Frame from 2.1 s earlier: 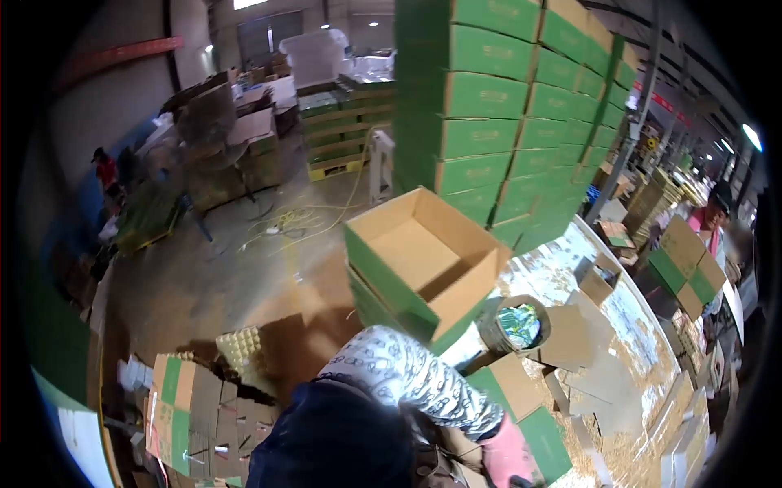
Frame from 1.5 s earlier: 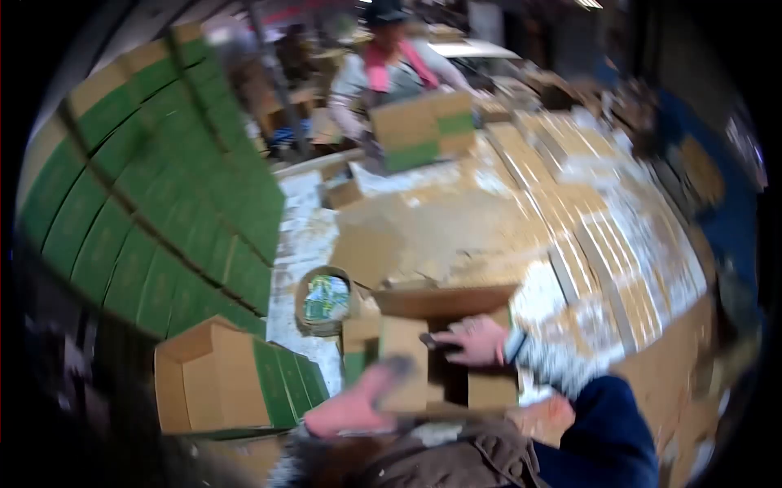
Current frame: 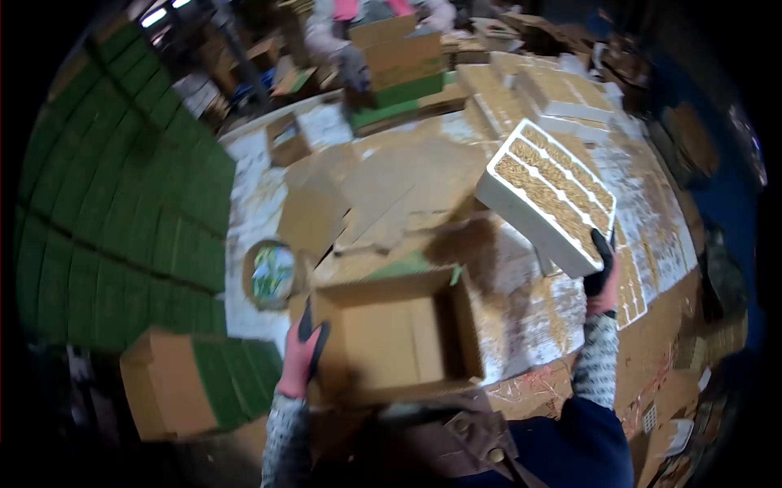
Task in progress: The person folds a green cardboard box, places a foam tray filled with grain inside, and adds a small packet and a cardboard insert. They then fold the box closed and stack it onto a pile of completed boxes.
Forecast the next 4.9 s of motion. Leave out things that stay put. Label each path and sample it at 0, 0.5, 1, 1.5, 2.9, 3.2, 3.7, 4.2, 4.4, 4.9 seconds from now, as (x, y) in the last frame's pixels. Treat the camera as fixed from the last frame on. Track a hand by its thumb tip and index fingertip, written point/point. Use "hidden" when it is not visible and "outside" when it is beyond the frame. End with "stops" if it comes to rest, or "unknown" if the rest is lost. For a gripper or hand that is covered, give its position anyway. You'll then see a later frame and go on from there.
green cardboard box: (389, 338) (422, 333) (407, 350) (407, 350) (382, 348) (387, 344) (284, 371) (147, 374) stops
green cardboard box: (397, 266) (397, 266) (397, 266) (397, 266) (397, 266) (397, 266) (397, 266) (397, 266) (397, 266) (386, 351)
foam tray of grain: (550, 195) (400, 336) (392, 348) (392, 348) hidden hidden hidden hidden hidden hidden
cardboard insert sheet: (442, 177) (442, 177) (442, 177) (426, 193) (375, 354) (371, 356) hidden hidden hidden hidden
left hand: (323, 326)/(323, 317) (319, 345)/(310, 323) (272, 291)/(259, 281) (258, 286)/(254, 277) (311, 385)/(289, 361) (341, 384)/(329, 351) (240, 431)/(238, 402) (168, 433)/(161, 422) (177, 434)/(171, 427) (340, 451)/(335, 398)
right hand: (597, 237)/(598, 220) (455, 345)/(459, 304) (399, 226)/(404, 233) (451, 224)/(452, 225) (398, 388)/(363, 371) (430, 332)/(434, 300) (390, 336)/(368, 322) (196, 361)/(181, 339) (217, 372)/(199, 350) (445, 394)/(424, 366)

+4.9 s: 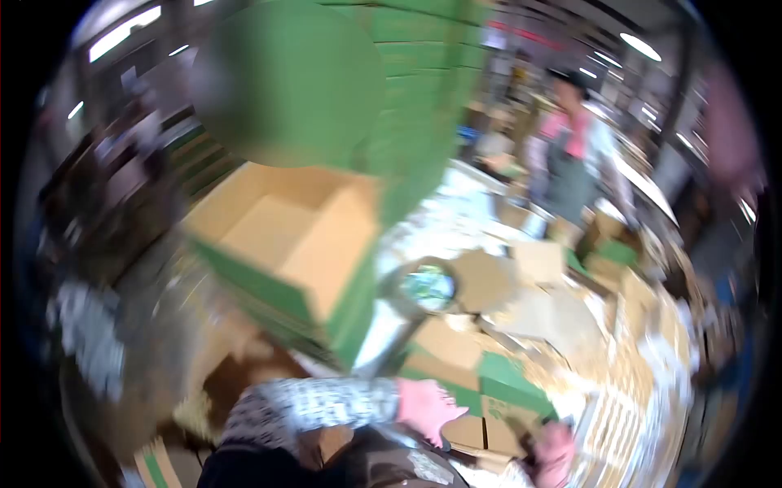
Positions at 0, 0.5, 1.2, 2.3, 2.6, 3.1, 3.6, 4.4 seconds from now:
green cardboard box: (477, 409) (505, 432) (496, 410) (457, 404) (461, 407) (418, 353) (487, 415) (481, 421)
foam tray of grain: (612, 427) (612, 427) (612, 427) (610, 429) (615, 428) (520, 390) (483, 412) (478, 414)
left hand: (438, 450)/(470, 410) (496, 451)/(510, 423) (486, 404)/(490, 358) (453, 361)/(444, 343) (457, 369)/(458, 353) (456, 356)/(461, 352) (455, 376)/(451, 351) (417, 289)/(418, 274)
right hand: (517, 459)/(532, 429) (589, 431)/(619, 420) (574, 390)/(579, 362) (599, 443)/(591, 459) (609, 443)/(606, 455) (564, 442)/(579, 422) (512, 442)/(542, 423) (530, 340)/(530, 321)

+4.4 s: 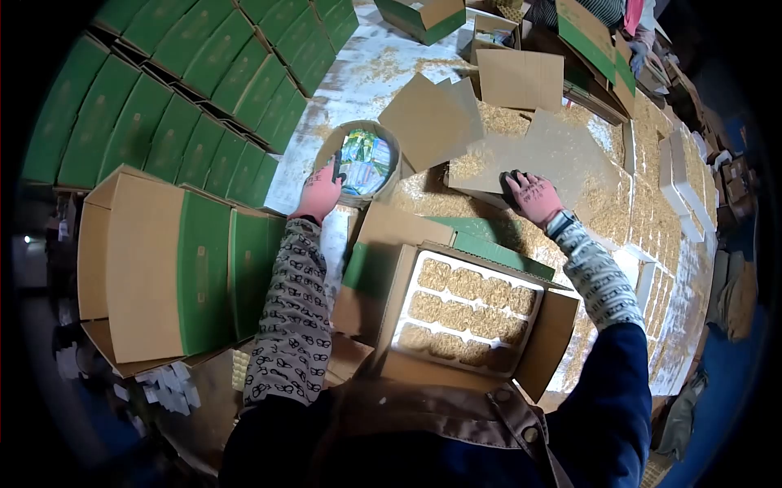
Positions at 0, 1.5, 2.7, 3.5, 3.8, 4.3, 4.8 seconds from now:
green cardboard box: (470, 323) (471, 321) (108, 248) stops
green cardboard box: (385, 250) (385, 250) (385, 250) (521, 358) (503, 362) (466, 307) (454, 312)
cardboard insert sheet: (544, 159) (482, 316) (71, 284) (71, 284) (71, 284) (71, 284) hidden
left hand: (338, 178)/(333, 158) (380, 362)/(398, 332) (136, 310)/(132, 292) (406, 449)/(435, 401) (431, 400)/(436, 377) (401, 386)/(417, 319) (416, 340)/(417, 296)
right hand: (516, 200)/(510, 173) (553, 331)/(547, 311) (182, 267)/(175, 217) (615, 397)/(648, 372) (609, 385)/(639, 370) (473, 347)/(468, 314) (521, 368)/(561, 351)

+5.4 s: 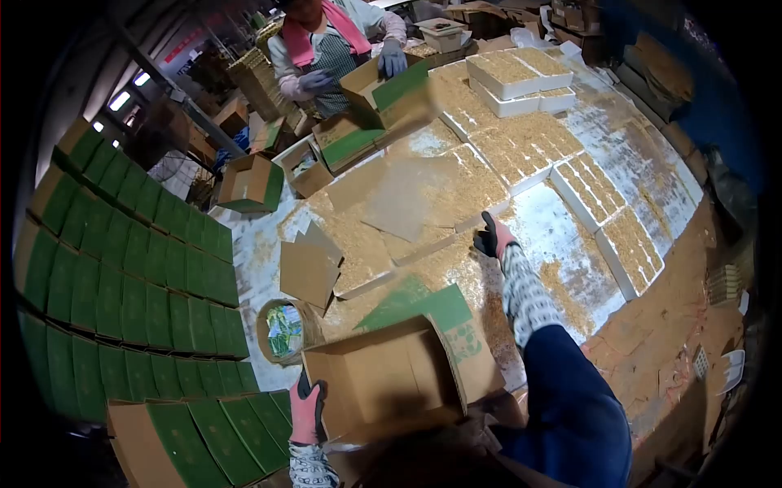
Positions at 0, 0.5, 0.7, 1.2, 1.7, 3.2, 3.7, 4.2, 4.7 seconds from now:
foam tray of grain: (468, 192) (505, 226) (513, 244) (414, 295) (371, 295) (398, 386) (398, 386) (398, 386) hidden
cardboard insert sheet: (409, 199) (409, 199) (409, 199) (409, 199) (409, 199) (409, 199) (377, 223) (321, 350) (383, 401)
small printed packet: hidden hidden hidden hidden hidden (273, 332) (253, 347) (360, 413) hidden
small printed packet: hidden hidden hidden hidden hidden hidden (264, 340) (314, 376) (314, 376)
left hand: (320, 385)/(311, 371) (317, 391)/(308, 381) (318, 390)/(314, 379) (321, 382)/(314, 374) (333, 377)/(325, 370) (289, 341)/(280, 339) (249, 360)/(247, 353) (338, 429)/(309, 408) (349, 427)/(337, 408)
right hand: (482, 217)/(480, 226) (533, 245)/(540, 247) (536, 264)/(562, 254) (530, 330)/(529, 304) (565, 334)/(546, 283) (429, 249)/(414, 216) (406, 239)/(394, 232) (368, 398)/(348, 395) (462, 366)/(449, 322)

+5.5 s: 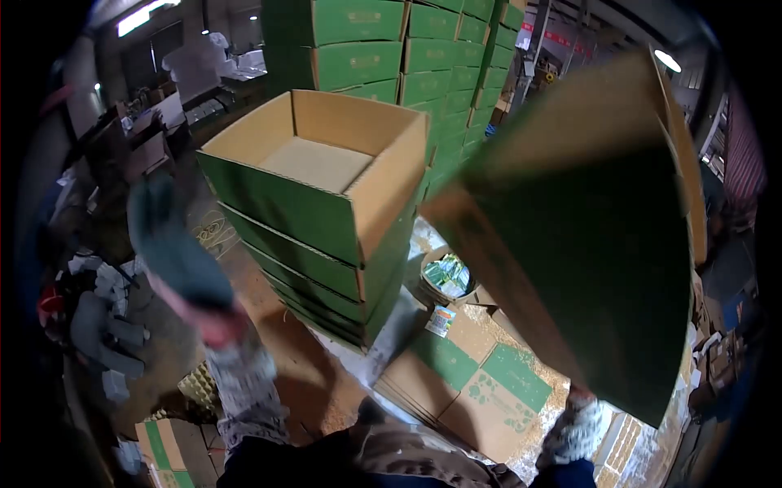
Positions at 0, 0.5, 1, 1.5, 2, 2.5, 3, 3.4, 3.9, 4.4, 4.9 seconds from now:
green cardboard box: (574, 238) (313, 131) (343, 138) stops
green cardboard box: (464, 384) (464, 384) (477, 397) (533, 436) (537, 404) (513, 381) (503, 415) (498, 378) (484, 374) (484, 370) (493, 374)
foam tray of grain: (563, 344) (563, 344) (563, 344) (563, 344) (563, 344) (563, 344) (563, 344) (563, 344) (577, 351) (595, 385) (618, 377)
left hand: (181, 229)/(183, 188) (215, 199)/(220, 185) (432, 422)/(478, 389) (478, 410)/(484, 402) (504, 390)/(507, 367) (484, 391)/(491, 335) (479, 372)/(482, 347) (466, 340)/(474, 317) (462, 333)/(468, 314) (458, 326)/(460, 310) (468, 329)/(468, 316)
right hand: (614, 332)/(616, 311) (413, 161)/(428, 121) (477, 454)/(486, 431) (603, 431)/(619, 429) (596, 407)/(615, 399) (545, 379)/(544, 359) (541, 442)/(546, 452) (565, 382)/(563, 380) (583, 365)/(575, 370) (609, 400)/(625, 406) (599, 426)/(622, 416)

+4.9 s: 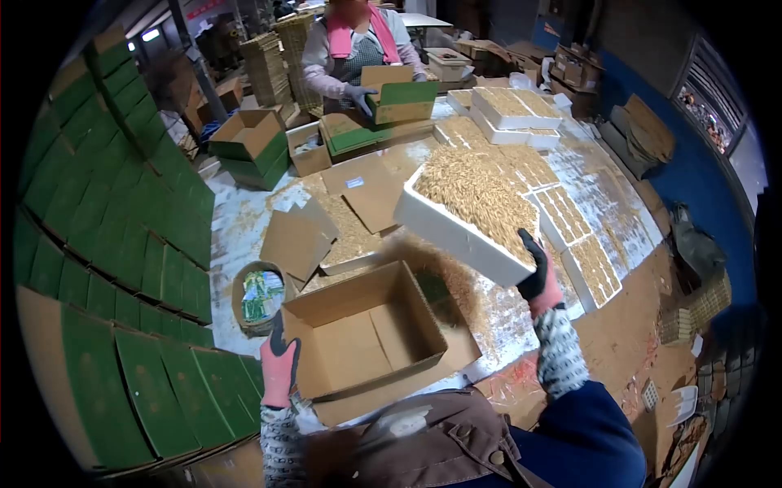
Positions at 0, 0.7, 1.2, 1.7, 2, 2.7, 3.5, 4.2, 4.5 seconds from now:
green cardboard box: (364, 335) (403, 337) (403, 338) (407, 341) (390, 352) (390, 352) (391, 349) (400, 333) (347, 266)
foam tray of grain: (470, 210) (399, 337) (386, 349) (386, 349) (386, 349) (386, 349) hidden hidden hidden
cardboard insert sheet: (376, 201) (376, 201) (376, 201) (376, 201) (376, 201) (402, 201) (376, 356) (398, 343) hidden
small printed packet: (277, 397) (277, 397) (277, 397) (277, 397) (278, 388) (278, 376) hidden hidden hidden
left hand: (296, 341)/(286, 329) (334, 353)/(319, 332) (331, 359)/(313, 336) (333, 353)/(316, 330) (288, 375)/(284, 363) (296, 381)/(291, 377) (317, 375)/(295, 358) (355, 379)/(336, 358) (251, 432)/(254, 403)
right hand: (508, 266)/(520, 237) (450, 334)/(448, 298) (374, 378)/(353, 348) (418, 358)/(400, 345) (429, 253)/(423, 228) (411, 201)/(404, 180) (414, 373)/(394, 355) (427, 324)/(426, 308) (395, 309)/(387, 288)

